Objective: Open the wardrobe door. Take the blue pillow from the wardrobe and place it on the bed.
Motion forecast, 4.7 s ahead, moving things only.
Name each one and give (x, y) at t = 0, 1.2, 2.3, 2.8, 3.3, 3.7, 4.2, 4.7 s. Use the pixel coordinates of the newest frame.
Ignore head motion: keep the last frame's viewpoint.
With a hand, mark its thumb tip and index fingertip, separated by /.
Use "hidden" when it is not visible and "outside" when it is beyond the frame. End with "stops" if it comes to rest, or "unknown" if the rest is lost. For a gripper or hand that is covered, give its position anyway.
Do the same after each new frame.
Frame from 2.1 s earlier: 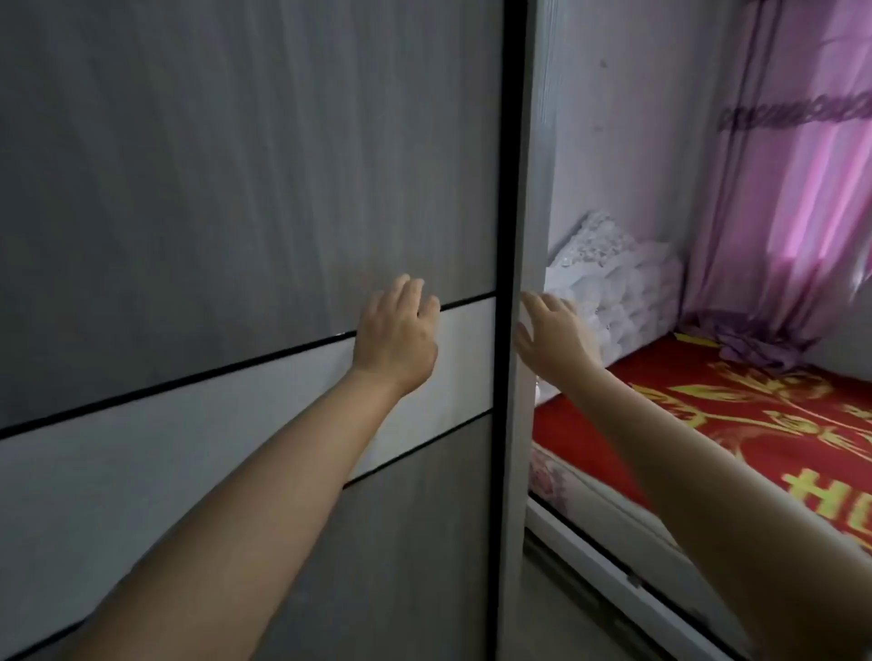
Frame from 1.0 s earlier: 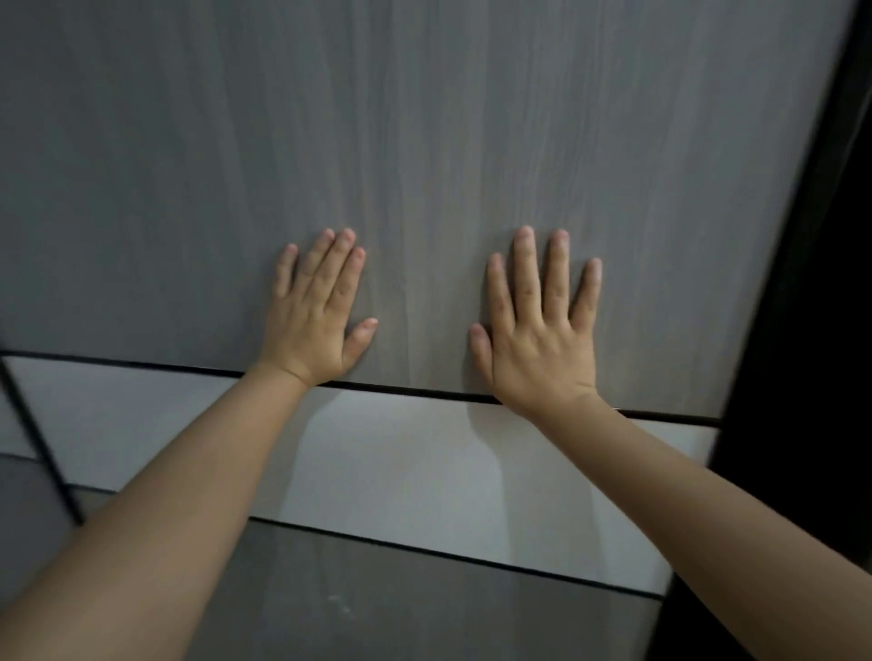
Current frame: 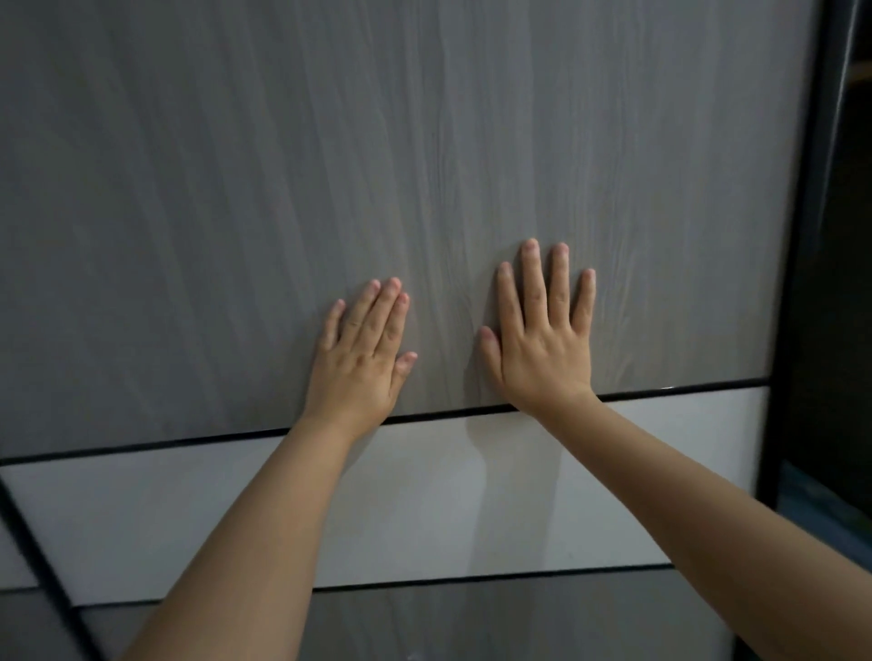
gray sliding wardrobe door with white stripe: (409, 327) (108, 404) hidden hidden hidden hidden hidden hidden
blue pillow: hidden (801, 632) (801, 632) (801, 632) (803, 573) (815, 595) outside hidden
left hand: (409, 346)/(397, 291) (71, 413)/(112, 366) outside outside/(869, 578) (806, 547)/(808, 526) (811, 598)/(826, 582) outside outside
right hand: (484, 318)/(512, 268) (170, 389)/(211, 341) outside outside outside outside outside unknown

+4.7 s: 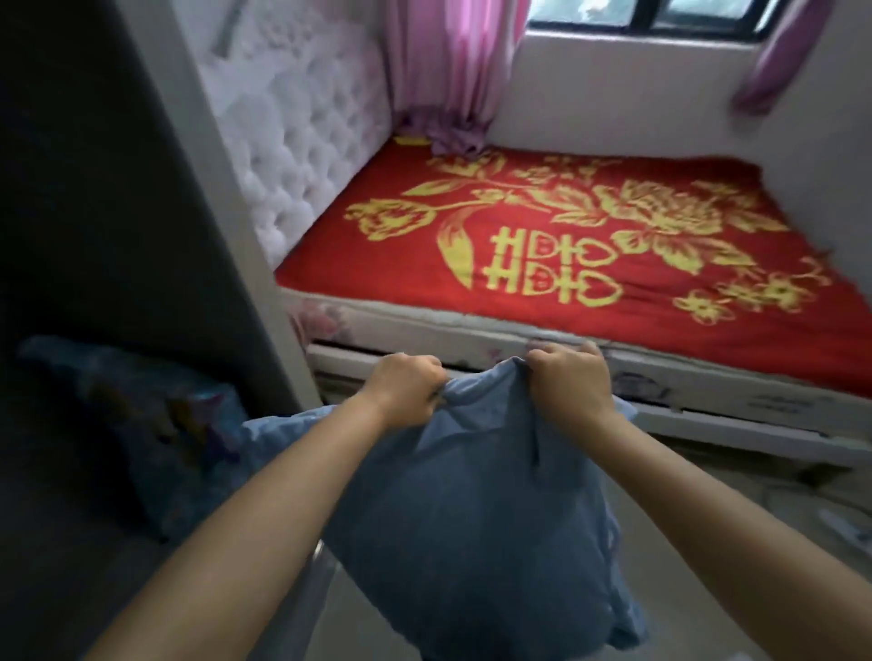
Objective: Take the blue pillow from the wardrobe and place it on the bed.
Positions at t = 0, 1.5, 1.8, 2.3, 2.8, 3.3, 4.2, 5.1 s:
blue pillow: (477, 511) (449, 229) (452, 245) (439, 235) (418, 161) (413, 97) (412, 169) (404, 172)
left hand: (445, 391)/(435, 384) (423, 217)/(414, 217) (413, 243)/(388, 242) (396, 222)/(390, 232) (380, 129)/(378, 144) (386, 104)/(381, 104) (372, 219)/(357, 212) (366, 209)/(357, 216)
right hand: (540, 380)/(537, 386) (472, 224)/(483, 228) (453, 254)/(483, 253) (460, 214)/(462, 229) (459, 127)/(449, 123) (416, 129)/(412, 125) (409, 184)/(412, 166) (389, 193)/(392, 187)

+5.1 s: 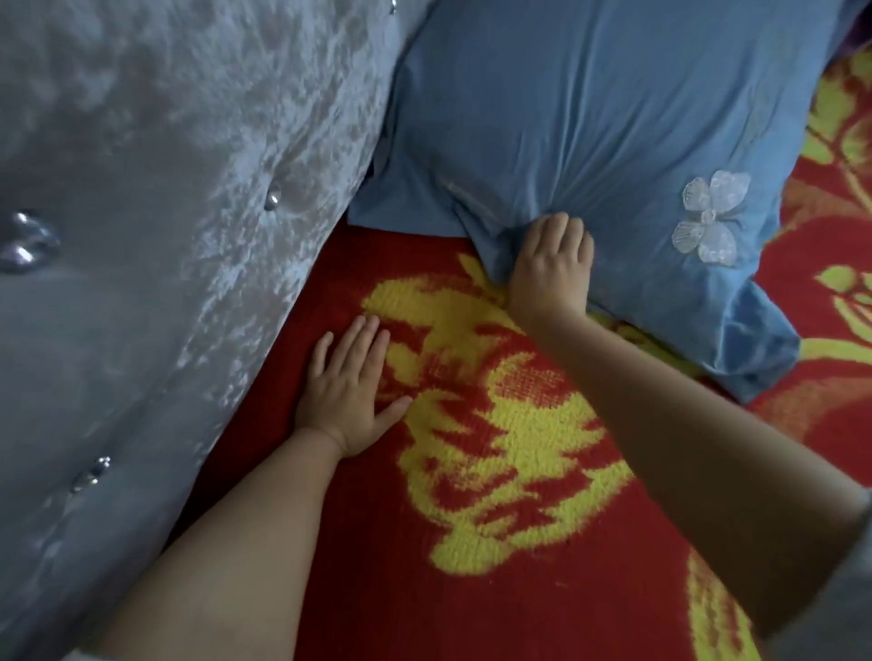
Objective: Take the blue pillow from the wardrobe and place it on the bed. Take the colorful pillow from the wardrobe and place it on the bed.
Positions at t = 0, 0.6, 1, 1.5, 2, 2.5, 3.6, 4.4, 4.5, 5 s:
blue pillow: (599, 123) (616, 219) stops
left hand: (422, 387)/(379, 330) (412, 410)/(386, 361) outside unknown
right hand: (524, 260)/(539, 221) (504, 518)/(525, 457) outside unknown

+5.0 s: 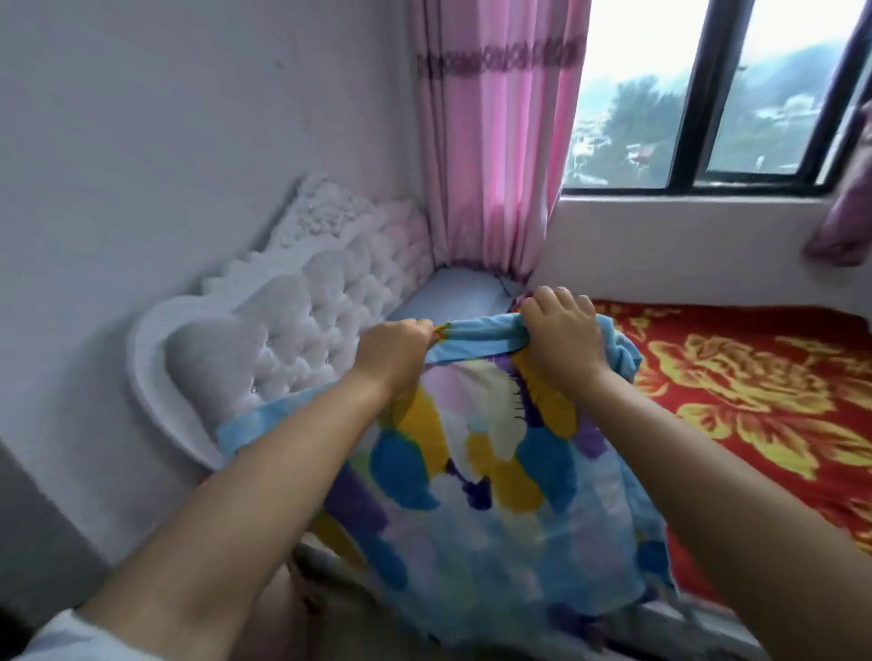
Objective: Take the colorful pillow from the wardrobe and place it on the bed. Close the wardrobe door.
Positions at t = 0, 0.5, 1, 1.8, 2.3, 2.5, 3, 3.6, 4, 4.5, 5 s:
colorful feather-patterned pillow: (477, 470) (436, 242) (424, 381) (424, 410) (418, 403) (395, 386) (371, 366) (377, 371) stops
left hand: (434, 340)/(419, 330) (415, 185)/(411, 180) (399, 368)/(395, 362) (380, 411)/(369, 403) (369, 394)/(372, 396) (342, 386)/(348, 383) (319, 370)/(322, 360) (337, 382)/(339, 384) (266, 372)/(259, 371) outside unknown
right hand: (534, 335)/(534, 334) (479, 190)/(484, 192) (444, 395)/(450, 398) (432, 418)/(451, 414) (442, 399)/(441, 406) (427, 372)/(419, 368) (399, 351)/(389, 350) (379, 370)/(375, 369) (301, 340)/(289, 335) (71, 567)/(35, 569) unknown

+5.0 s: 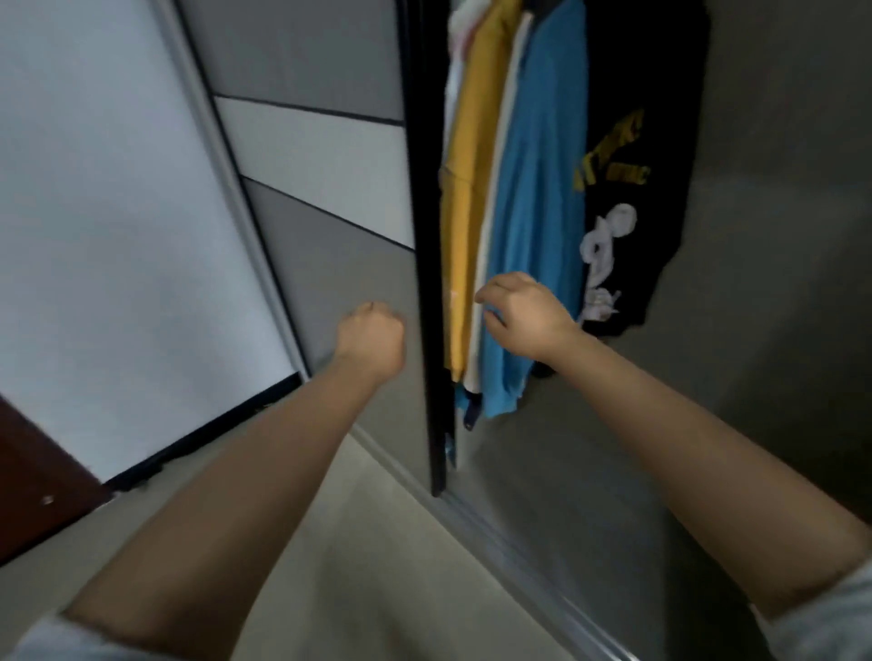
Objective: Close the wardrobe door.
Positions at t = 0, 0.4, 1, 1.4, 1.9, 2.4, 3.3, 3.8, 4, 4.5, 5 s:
gray sliding wardrobe door with white stripe: (334, 177) (334, 177) (356, 145) (341, 142) (326, 143) (353, 163) (500, 192) (608, 221) (679, 247) (696, 247) (702, 208)
left hand: (392, 335)/(386, 324) (292, 228)/(290, 223) (298, 162)/(300, 140) (293, 133)/(296, 108) (281, 130)/(293, 109) unknown
right hand: (490, 305)/(480, 293) (368, 205)/(368, 195) (346, 169)/(364, 153) (321, 148)/(331, 132) (305, 134)/(335, 125) (336, 147)/(357, 128) (531, 221)/(571, 190) (727, 292)/(796, 246) (824, 330)/outside outside outside

